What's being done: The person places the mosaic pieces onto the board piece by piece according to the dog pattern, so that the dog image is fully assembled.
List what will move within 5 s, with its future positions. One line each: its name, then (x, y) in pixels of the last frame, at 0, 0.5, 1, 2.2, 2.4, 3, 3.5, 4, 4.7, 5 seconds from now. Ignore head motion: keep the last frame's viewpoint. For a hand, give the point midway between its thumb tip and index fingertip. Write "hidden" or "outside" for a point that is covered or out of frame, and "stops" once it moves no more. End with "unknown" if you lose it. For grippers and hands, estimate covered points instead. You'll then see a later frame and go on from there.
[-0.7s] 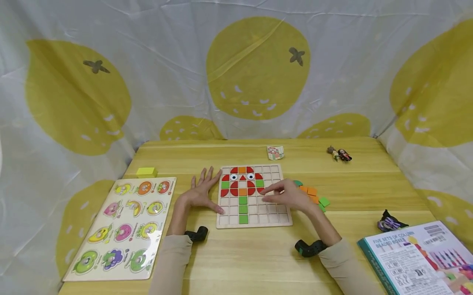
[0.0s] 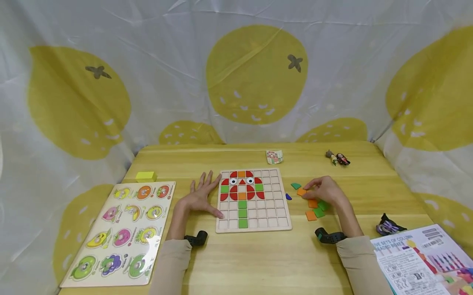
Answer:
orange square tile: (302, 192) (281, 191) (254, 204) stops
orange square tile: (310, 195) (310, 195) (310, 195) (310, 195) (310, 195) (311, 195) (305, 191) (277, 193) (261, 202) (261, 203)
right hand: (299, 193) (278, 193) (250, 205) (246, 205) (257, 195) (305, 195) (301, 192) (273, 194) (257, 204) (258, 201)

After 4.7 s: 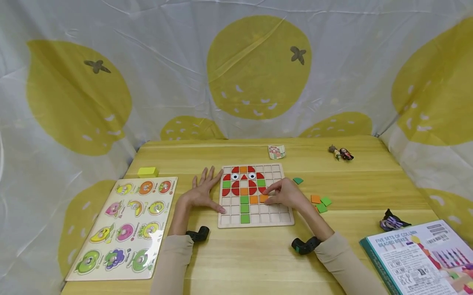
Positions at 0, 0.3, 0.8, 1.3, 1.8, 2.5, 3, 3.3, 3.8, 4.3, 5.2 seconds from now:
orange square tile: (316, 198) (316, 198) (316, 198) (309, 195) (266, 201) (254, 209) stops
orange square tile: (314, 211) (314, 211) (314, 211) (314, 211) (314, 211) (314, 211) (314, 211) (314, 210) (306, 205) (268, 204) (264, 207)
right hand: (259, 200) (260, 197) (309, 194) (307, 196) (265, 203) (250, 210) (285, 196) (307, 210) (303, 206) (266, 206) (272, 191)

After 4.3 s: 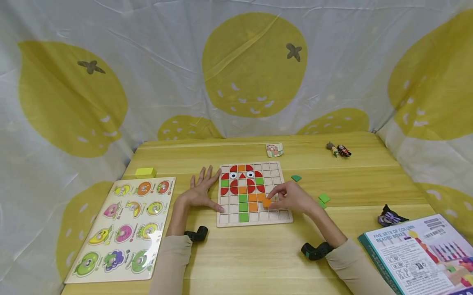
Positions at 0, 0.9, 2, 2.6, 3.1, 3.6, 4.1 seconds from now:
teal quarter-circle tile: (296, 178) hidden (270, 194) stops
right hand: (265, 204) (271, 189) (265, 197) (267, 199) (288, 187) (287, 190) (279, 194)

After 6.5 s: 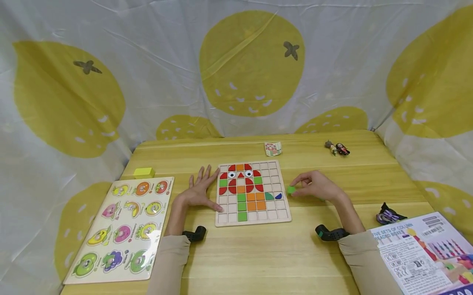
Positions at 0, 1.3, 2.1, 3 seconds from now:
light green square tile: (291, 190) (270, 205) stops
light green square tile: (322, 197) (322, 197) (322, 195) (284, 199)
right hand: (288, 193) (267, 206) (315, 195) (281, 201)

